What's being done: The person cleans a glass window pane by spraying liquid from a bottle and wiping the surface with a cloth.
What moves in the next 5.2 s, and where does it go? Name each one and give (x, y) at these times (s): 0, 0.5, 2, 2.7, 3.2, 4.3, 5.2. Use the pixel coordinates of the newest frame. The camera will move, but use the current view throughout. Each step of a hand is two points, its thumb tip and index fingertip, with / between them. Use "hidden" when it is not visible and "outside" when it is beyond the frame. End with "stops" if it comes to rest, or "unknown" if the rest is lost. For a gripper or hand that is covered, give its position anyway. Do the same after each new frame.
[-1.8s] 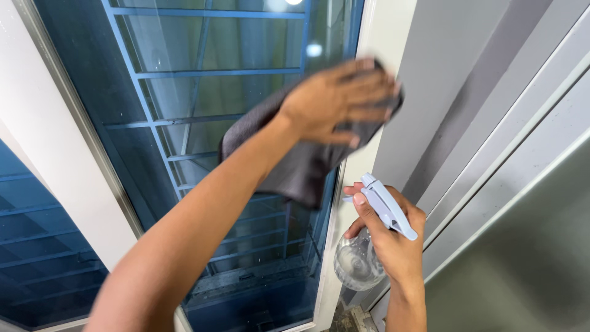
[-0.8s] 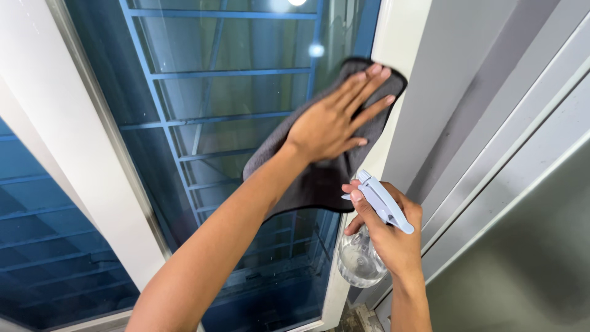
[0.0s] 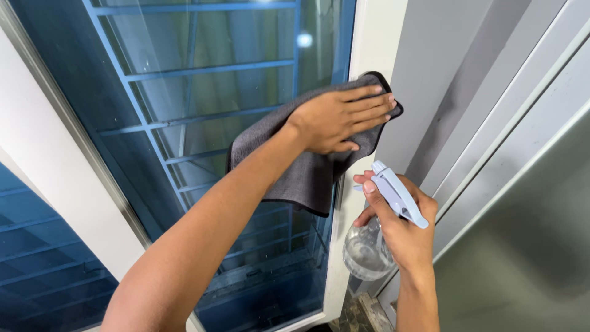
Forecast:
grey cleaning cloth: (309, 148) (312, 169) (148, 191) (132, 194) (129, 217) (129, 230) (79, 241)
clear spray bottle with pale blue trigger: (376, 229) (378, 223) (219, 262) (196, 267) (158, 225) (157, 232) (126, 269)
left hand: (359, 151)/(393, 113) (359, 171)/(389, 140) (181, 153)/(127, 109) (152, 149)/(79, 117) (159, 182)/(113, 145) (122, 212)/(64, 188) (138, 253)/(74, 215)
right hand: (368, 182)/(367, 178) (376, 176)/(376, 170) (193, 219)/(198, 208) (166, 224)/(173, 213) (115, 180)/(125, 158) (108, 183)/(121, 166) (85, 262)/(69, 178)

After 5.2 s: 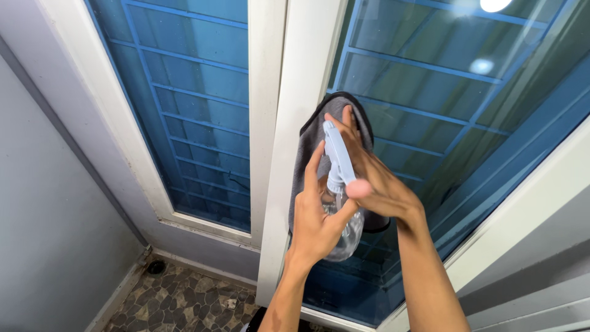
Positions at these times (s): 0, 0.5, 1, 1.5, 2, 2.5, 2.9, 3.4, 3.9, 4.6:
grey cleaning cloth: (336, 166) (370, 115) (377, 85) (378, 79) (396, 88) (395, 91) (374, 82) (344, 81) (373, 103) (426, 96)
clear spray bottle with pale blue trigger: (339, 203) (322, 192) (322, 189) (325, 177) (336, 199) (330, 200) (315, 206) (316, 211) (340, 227) (354, 237)
left hand: (356, 196)/(321, 144) (332, 187)/(302, 125) (334, 180)/(311, 121) (338, 167)/(309, 113) (354, 195)/(325, 132) (351, 196)/(321, 135) (336, 200)/(305, 140) (335, 208)/(308, 145) (359, 226)/(337, 162) (376, 239)/(357, 170)
right hand: (364, 187)/(332, 115) (325, 92)/(340, 37) (306, 69)/outside (308, 69)/outside (325, 81)/(329, 19) (330, 70)/(335, 13) (305, 65)/outside (274, 63)/outside (310, 92)/(310, 37) (381, 49)/outside

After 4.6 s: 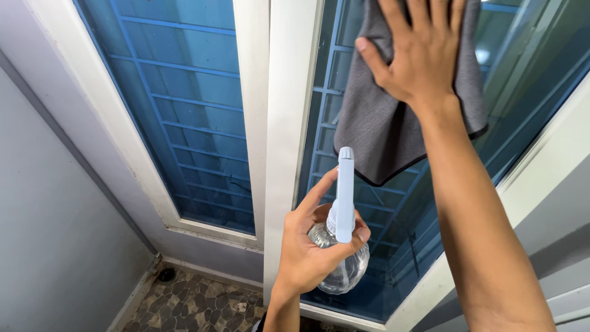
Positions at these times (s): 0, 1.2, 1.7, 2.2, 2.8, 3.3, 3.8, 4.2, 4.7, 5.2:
grey cleaning cloth: (410, 88) (389, 100) (412, 96) (413, 103) (392, 121) (390, 116) (410, 110) (450, 113) (502, 113) (393, 112)
clear spray bottle with pale blue trigger: (340, 235) (341, 232) (329, 201) (330, 184) (314, 190) (326, 196) (326, 200) (342, 205) stops
left hand: (362, 236)/(340, 167) (364, 226)/(343, 162) (349, 176)/(330, 131) (350, 157)/(332, 110) (329, 160)/(330, 130) (349, 149)/(344, 134) (341, 161)/(347, 133) (355, 169)/(365, 136) (351, 177)/(363, 142) (347, 183)/(361, 144)
right hand: (361, 42)/outside (332, 80)/(342, 22) (351, 64)/(367, 7) (364, 69)/(386, 26) (336, 106)/(346, 54) (335, 100)/(347, 42) (349, 85)/(378, 24) (391, 87)/(421, 27) (439, 84)/(482, 15) (327, 108)/(357, 40)

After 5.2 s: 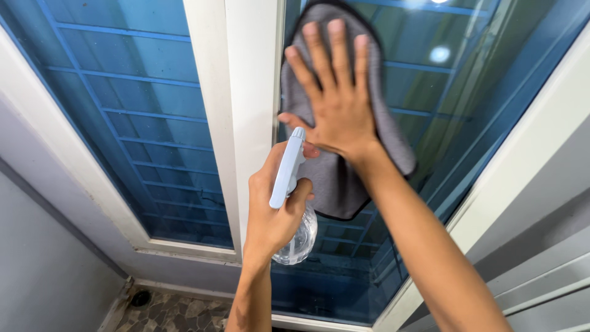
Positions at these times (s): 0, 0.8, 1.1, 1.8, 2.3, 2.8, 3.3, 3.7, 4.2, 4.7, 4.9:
grey cleaning cloth: (343, 113) (442, 109) (481, 137) (522, 129) (552, 116) (549, 118) (540, 128) (532, 119) (528, 127) (516, 130) (513, 130)
clear spray bottle with pale blue trigger: (293, 210) (300, 218) (341, 226) (394, 224) (405, 230) (406, 233) (408, 231) (406, 232) (395, 238) (368, 255) (373, 261)
left hand: (300, 186)/(310, 147) (305, 193)/(316, 156) (347, 202)/(360, 166) (406, 198)/(422, 160) (419, 207)/(437, 171) (425, 212)/(440, 181) (426, 212)/(443, 179) (424, 210)/(441, 178) (411, 217)/(425, 183) (385, 231)/(391, 197) (389, 237)/(394, 203)
right hand: (279, 112)/(301, 44) (399, 66)/(424, 10) (448, 105)/(493, 57) (470, 100)/(523, 45) (534, 52)/outside (524, 69)/outside (523, 82)/outside (547, 62)/outside (497, 88)/(570, 43) (488, 90)/(556, 48) (486, 90)/(554, 49)

